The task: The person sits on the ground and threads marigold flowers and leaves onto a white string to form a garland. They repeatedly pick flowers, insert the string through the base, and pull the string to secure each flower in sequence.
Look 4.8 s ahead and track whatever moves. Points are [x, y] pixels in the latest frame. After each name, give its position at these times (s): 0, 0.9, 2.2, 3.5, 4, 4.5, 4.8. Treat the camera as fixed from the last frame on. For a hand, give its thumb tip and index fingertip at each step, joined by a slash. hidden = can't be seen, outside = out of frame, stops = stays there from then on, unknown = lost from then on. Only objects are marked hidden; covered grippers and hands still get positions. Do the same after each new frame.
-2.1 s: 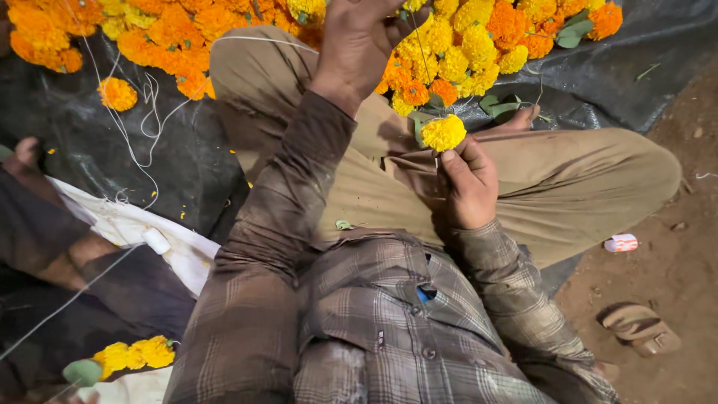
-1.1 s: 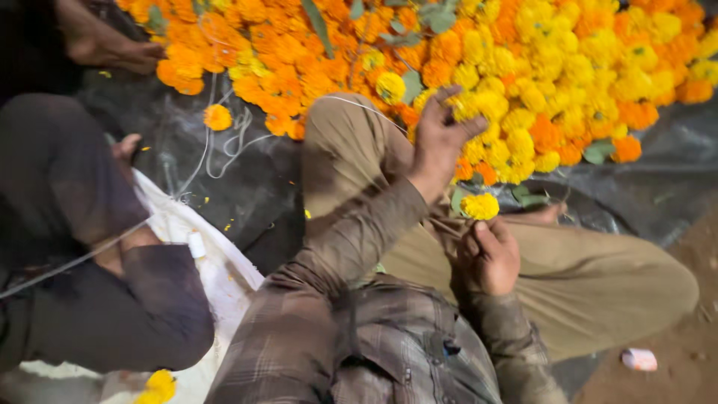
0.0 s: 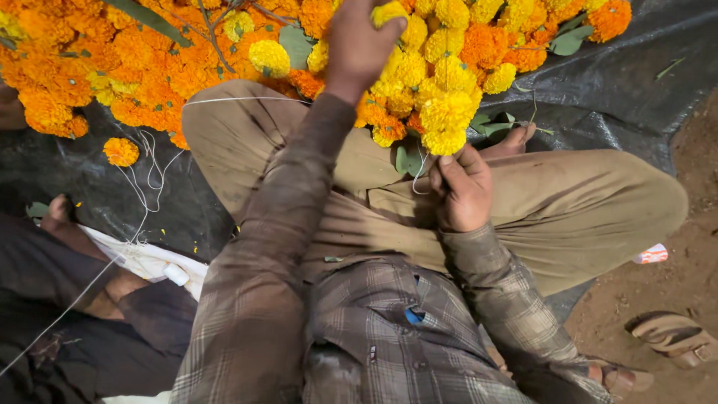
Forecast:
white string with needle: [418, 177] [392, 105] [416, 192] [426, 211] [422, 214] stops
yellow marigold: [444, 139] [425, 185] [435, 143] [423, 187] [425, 184] [422, 179] [419, 179]
yellow marigold: [448, 113] [419, 162] [436, 122] [419, 168] [421, 164] [420, 160] [416, 159]
yellow marigold: [389, 16] [345, 38] [438, 99] [415, 147] [415, 144] [417, 139] [411, 139]
yellow marigold: hidden hidden hidden [354, 51] [360, 50] [380, 49] [380, 64]
left hand: [401, 16]/outside [338, 52]/[330, 30] outside [355, 64]/[341, 29] [368, 71]/[338, 21] [354, 65]/[375, 48] [373, 78]/[384, 65]
right hand: [444, 158]/[437, 151] [432, 204]/[424, 200] [438, 159]/[430, 155] [431, 204]/[425, 202] [432, 200]/[427, 201] [430, 194]/[426, 194] [427, 193]/[422, 195]

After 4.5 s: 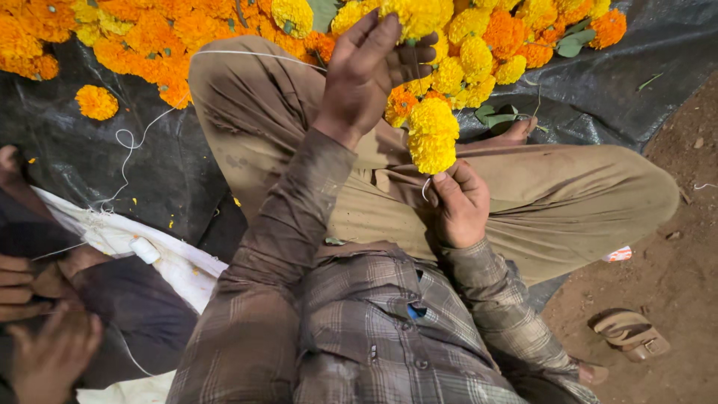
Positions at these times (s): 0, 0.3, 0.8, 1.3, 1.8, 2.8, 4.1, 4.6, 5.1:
white string with needle: [425, 190] [424, 191] [422, 170] [419, 175] [430, 197] [364, 206] [366, 206] [353, 185] [357, 184]
yellow marigold: [433, 158] [428, 159] [446, 123] [424, 138] [426, 166] [437, 168] [429, 124] stops
yellow marigold: [433, 138] [428, 138] [447, 104] [419, 116] [423, 145] [430, 145] [428, 102] stops
yellow marigold: [432, 117] [425, 118] [450, 84] [413, 96] [415, 125] [420, 127] [425, 82] stops
yellow marigold: [416, 13] [410, 33] [455, 62] [404, 75] [404, 105] [406, 111] [421, 61] stops
orange marigold: hidden hidden hidden outside outside [350, 25] [416, 32] stops
left hand: [389, 25]/[409, 13] [400, 46]/[413, 35] outside outside [342, 18]/outside [359, 66]/outside unknown
right hand: [440, 173]/[435, 173] [435, 173]/[430, 175] [448, 141]/[441, 135] [433, 156]/[427, 158] [434, 184]/[428, 185] [447, 185]/[447, 197] [435, 141]/[427, 138] stops

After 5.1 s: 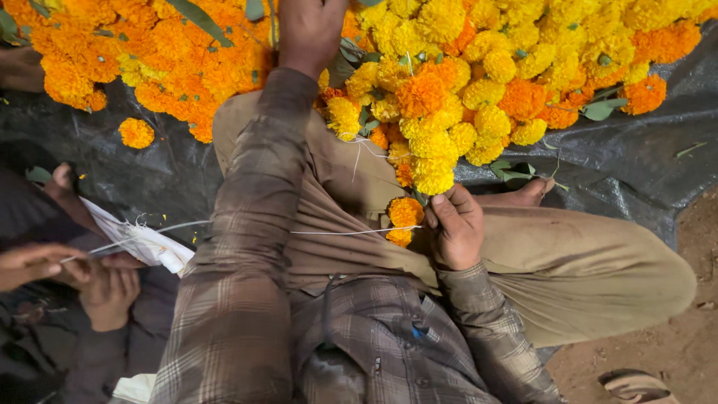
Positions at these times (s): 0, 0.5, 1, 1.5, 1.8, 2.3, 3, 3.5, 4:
white string with needle: [359, 232] [365, 232] [267, 256] [246, 276] [372, 265] [372, 284] [364, 284] [360, 283] [354, 286]
yellow marigold: [433, 178] [472, 186] [482, 182] [483, 182] [482, 214] [446, 241] [422, 241] [416, 239] [395, 259]
yellow marigold: [433, 157] [478, 163] [495, 168] [494, 168] [490, 194] [445, 220] [423, 221] [419, 220] [409, 244]
yellow marigold: [431, 138] [482, 139] [487, 152] [493, 165] [497, 173] [439, 201] [419, 202] [418, 203] [419, 230]
yellow marigold: [430, 118] [486, 116] [492, 130] [498, 145] [502, 155] [433, 184] [414, 187] [417, 186] [427, 214]
orange marigold: [424, 91] [494, 80] hidden hidden hidden [423, 159] [410, 175] [419, 157] [439, 188]
green leaf: hidden [413, 110] [426, 188] [439, 242] [419, 185] [380, 146] [386, 172] [403, 152] [430, 178]
left hand: outside [391, 115]/[385, 113] [411, 217]/[413, 205] [426, 250]/[430, 238] [403, 193]/[407, 187] [374, 153]/[370, 145] [375, 185]/[385, 167] [394, 180]/[397, 152] [428, 205]/[421, 185]
right hand: [439, 197]/[432, 192] [471, 205]/[462, 197] [478, 198]/[471, 194] [477, 201]/[468, 204] [474, 233]/[468, 227] [450, 261]/[448, 264] [427, 265]/[423, 265] [418, 260]/[416, 264] [403, 265]/[397, 255]

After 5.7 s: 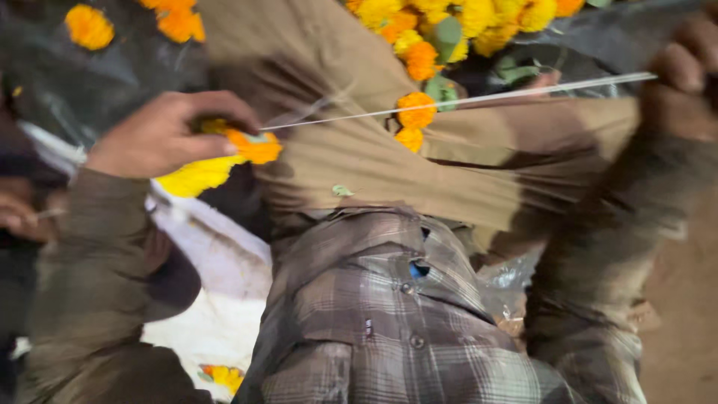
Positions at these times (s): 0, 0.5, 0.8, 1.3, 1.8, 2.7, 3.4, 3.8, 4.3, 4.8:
white string with needle: [438, 104] [419, 113] [408, 118] [392, 125] [473, 105] [377, 126] [394, 126] [410, 125] [427, 124] [402, 130]
yellow marigold: [185, 180] [82, 202] [75, 205] hidden hidden hidden hidden hidden hidden hidden
yellow marigold: [209, 172] [103, 189] [92, 193] hidden hidden hidden hidden hidden hidden hidden
orange marigold: [256, 147] [148, 163] [115, 171] hidden hidden hidden hidden hidden hidden hidden
green leaf: [256, 138] [141, 151] [119, 161] hidden hidden hidden hidden hidden hidden hidden
yellow marigold: hidden hidden hidden hidden hidden outside outside [531, 54] [547, 64] [462, 96]
yellow marigold: hidden hidden hidden hidden hidden hidden hidden hidden [486, 7] outside
left hand: [232, 150]/[252, 131] [118, 166]/[129, 154] [103, 177]/[112, 160] [316, 57]/[312, 54] [479, 26]/[476, 12] outside [446, 19]/[450, 3] [406, 33]/[410, 13] [466, 9]/[475, 3] unknown

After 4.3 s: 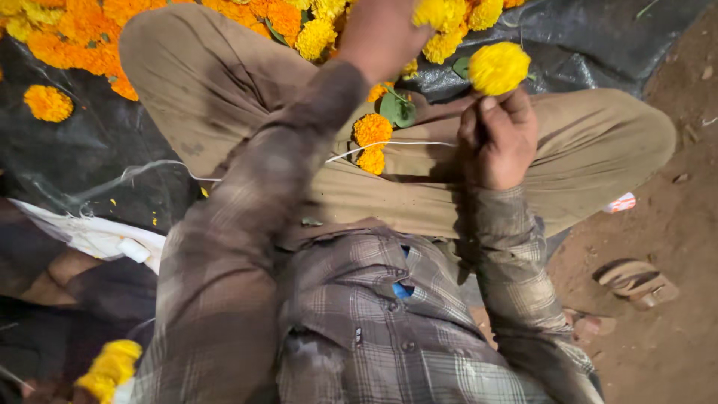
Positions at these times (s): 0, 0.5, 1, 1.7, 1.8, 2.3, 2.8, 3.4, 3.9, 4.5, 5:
white string with needle: [393, 141] [369, 152] [371, 155] [375, 153] [386, 147] [369, 148] [378, 156] [376, 158] [365, 163] [380, 147] [358, 141]
yellow marigold: [498, 68] [421, 112] [419, 117] [446, 81] [448, 83] [419, 105] [420, 114] [415, 117] [395, 124] [448, 91] [423, 104]
yellow marigold: [438, 11] [402, 9] [343, 6] [447, 49] [451, 50] [410, 80] [411, 88] [405, 92] [387, 99] [450, 66] [417, 79]
yellow marigold: hidden hidden hidden outside outside outside outside outside outside [458, 38] [414, 57]
right hand: [489, 98]/[482, 87] [431, 138]/[426, 139] [429, 141]/[425, 144] [440, 105]/[434, 98] [447, 105]/[441, 97] [426, 127]/[417, 121] [426, 135]/[421, 137] [424, 137]/[421, 144] [403, 142]/[397, 147] [443, 111]/[436, 107] [429, 123]/[420, 111]

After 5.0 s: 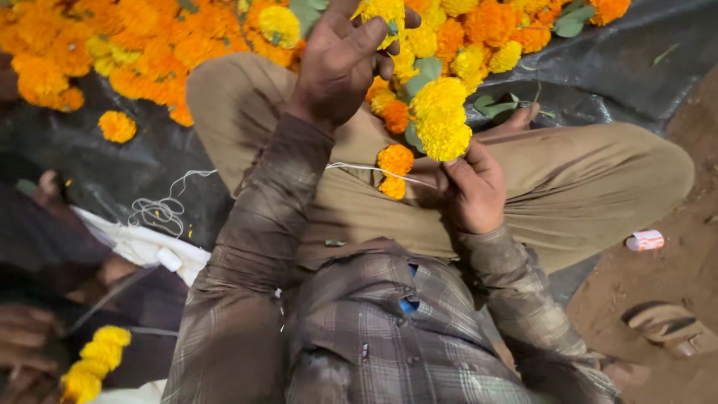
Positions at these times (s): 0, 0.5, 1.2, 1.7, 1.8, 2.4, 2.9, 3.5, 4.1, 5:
white string with needle: [384, 171] [384, 180] [368, 177] [383, 178] [383, 166] [378, 155] [384, 173] [390, 197] [393, 196] [319, 160]
yellow marigold: [447, 139] [437, 158] [407, 142] [435, 131] [474, 123] [439, 104] [452, 147] [444, 176] [444, 174] [416, 151]
yellow marigold: [441, 117] [429, 137] [400, 122] [430, 111] [475, 101] [444, 82] [450, 122] [438, 152] [438, 151] [410, 130]
yellow marigold: [439, 98] [422, 119] [393, 104] [428, 91] [479, 77] [448, 60] [452, 100] [433, 131] [433, 130] [405, 112]
yellow marigold: [381, 13] [375, 41] [384, 81] [426, 72] [486, 55] [450, 44] [454, 74] [432, 107] [430, 105] [402, 95]
orange marigold: hidden hidden hidden hidden hidden hidden outside outside [366, 6] [390, 70]
left hand: [376, 30]/outside [368, 61]/[375, 22] [384, 91]/[387, 66] [385, 75]/[386, 47] [363, 48]/[364, 29] [378, 16]/outside outside outside [365, 26]/outside [397, 81]/[399, 62]
right hand: [452, 157]/[443, 145] [446, 175]/[446, 180] [420, 169]/[412, 171] [443, 152]/[433, 151] [465, 145]/[455, 144] [441, 134]/[436, 133] [453, 172]/[443, 161] [451, 197]/[444, 183] [453, 195]/[446, 185] [425, 166]/[419, 169]

